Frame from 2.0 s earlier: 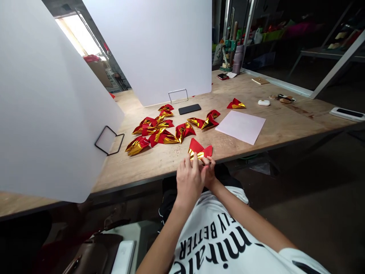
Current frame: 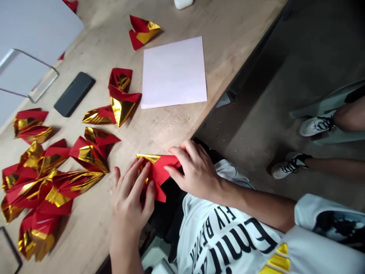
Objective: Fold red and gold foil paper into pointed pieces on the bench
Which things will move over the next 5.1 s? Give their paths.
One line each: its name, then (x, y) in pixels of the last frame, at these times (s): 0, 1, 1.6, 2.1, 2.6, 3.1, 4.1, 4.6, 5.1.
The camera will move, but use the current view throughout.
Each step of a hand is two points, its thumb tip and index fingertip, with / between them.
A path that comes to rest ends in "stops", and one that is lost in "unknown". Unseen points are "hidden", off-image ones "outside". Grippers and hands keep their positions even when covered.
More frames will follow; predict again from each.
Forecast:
red and gold foil paper piece: (157, 168) (160, 177) (156, 178) (157, 178) (158, 178) (158, 179) (150, 160) stops
left hand: (151, 183)/(151, 164) (152, 189)/(157, 168) (152, 187)/(150, 173) (152, 189)/(150, 172) (154, 188)/(151, 169) (154, 188)/(152, 169) (153, 168)/(147, 148) (153, 170)/(142, 147) unknown
right hand: (168, 164)/(168, 154) (174, 166)/(169, 162) (174, 182)/(176, 173) (174, 167)/(178, 166) (164, 166)/(165, 163) (157, 160)/(157, 161) (157, 147)/(148, 147) (164, 162)/(149, 158) (166, 171)/(156, 164)

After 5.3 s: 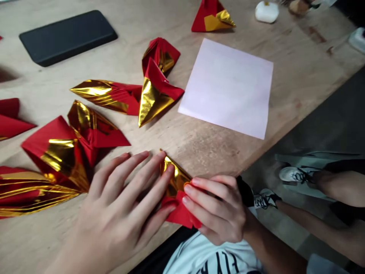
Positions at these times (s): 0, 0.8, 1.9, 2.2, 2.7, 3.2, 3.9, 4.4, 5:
left hand: (167, 198)/(171, 172) (171, 202)/(173, 171) (172, 200)/(173, 170) (172, 200)/(173, 170) (171, 201)/(176, 171) (172, 201)/(175, 173) (172, 200)/(174, 172) (174, 205)/(171, 172) (173, 202)/(169, 175)
right hand: (204, 224)/(183, 200) (204, 213)/(191, 214) (201, 237)/(189, 212) (201, 251)/(190, 210) (196, 247)/(182, 205) (194, 269)/(182, 206) (196, 183)/(179, 177) (183, 189)/(171, 171) (185, 190)/(168, 175)

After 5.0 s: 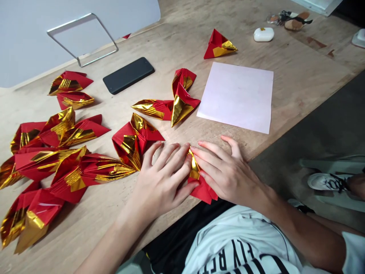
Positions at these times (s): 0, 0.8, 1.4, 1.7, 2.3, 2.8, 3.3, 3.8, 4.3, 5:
left hand: (196, 180)/(192, 161) (196, 180)/(192, 162) (195, 180)/(196, 157) (194, 179)/(196, 158) (195, 179)/(194, 158) (195, 179)/(195, 156) (195, 179)/(194, 157) (196, 180)/(194, 158) (184, 173)/(185, 170) (182, 182)/(182, 187)
right hand: (205, 171)/(192, 160) (204, 194)/(199, 157) (207, 207)/(199, 159) (212, 208)/(203, 162) (206, 204)/(196, 157) (205, 201)/(195, 157) (204, 197)/(195, 157) (211, 203)/(205, 160) (211, 209)/(206, 176) (237, 190)/(245, 175)

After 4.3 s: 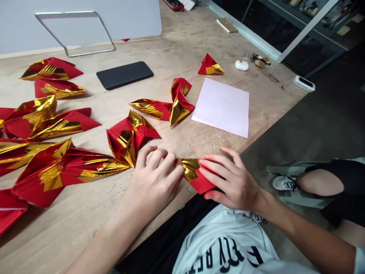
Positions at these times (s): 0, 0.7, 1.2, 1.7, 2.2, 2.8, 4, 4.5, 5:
red and gold foil paper piece: (197, 174) (199, 172) (195, 191) (192, 181) (194, 178) (189, 166) stops
left hand: (180, 169)/(180, 167) (180, 175)/(180, 180) (181, 179)/(185, 179) (186, 188)/(194, 179) (189, 198)/(199, 191) (190, 192)/(193, 180) (191, 191)/(195, 179) (191, 193)/(194, 184) (192, 189)/(196, 184)
right hand: (206, 199)/(200, 171) (228, 180)/(234, 167) (215, 188)/(198, 188) (212, 194)/(199, 190) (209, 189)/(201, 189) (203, 169)/(202, 174) (202, 169)/(202, 170) (197, 198)/(195, 178) (195, 195)/(195, 176)

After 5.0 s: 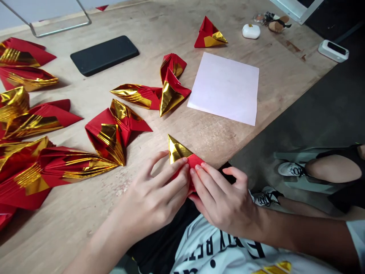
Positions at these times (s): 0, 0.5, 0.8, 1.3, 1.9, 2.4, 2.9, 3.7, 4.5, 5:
red and gold foil paper piece: (186, 159) (186, 164) (186, 164) (185, 158) (186, 160) (185, 158) (184, 159) (183, 158) (183, 158) (175, 174)
left hand: (188, 188)/(192, 182) (180, 190)/(192, 183) (187, 194)/(188, 187) (179, 189)/(191, 184) (184, 191)/(189, 182) (182, 181)/(185, 173) (180, 175)/(182, 165) (175, 184)/(184, 172) (174, 181)/(185, 173) (167, 192)/(177, 175)
right hand: (192, 194)/(191, 172) (200, 190)/(194, 176) (205, 185)/(197, 184) (202, 184)/(190, 185) (196, 180)/(192, 179) (198, 189)/(191, 180) (195, 184)/(189, 176) (191, 181)/(183, 167) (188, 183)/(182, 168) (178, 195)/(174, 179)

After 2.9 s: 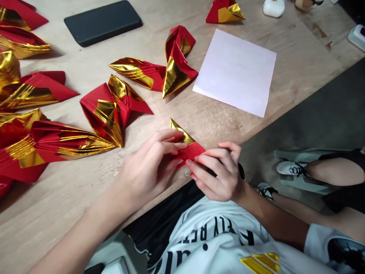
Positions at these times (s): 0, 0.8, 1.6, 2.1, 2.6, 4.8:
red and gold foil paper piece: (185, 145) (184, 144) (184, 144) (175, 160) (180, 146) (188, 142)
left hand: (179, 162)/(183, 151) (173, 170)/(184, 158) (173, 167)/(185, 160) (165, 178)/(176, 161) (175, 172)/(181, 152) (184, 165)/(189, 172)
right hand: (194, 172)/(189, 163) (191, 168)/(184, 154) (187, 170)/(182, 155) (176, 181)/(173, 165) (193, 169)/(182, 155) (189, 170)/(182, 157)

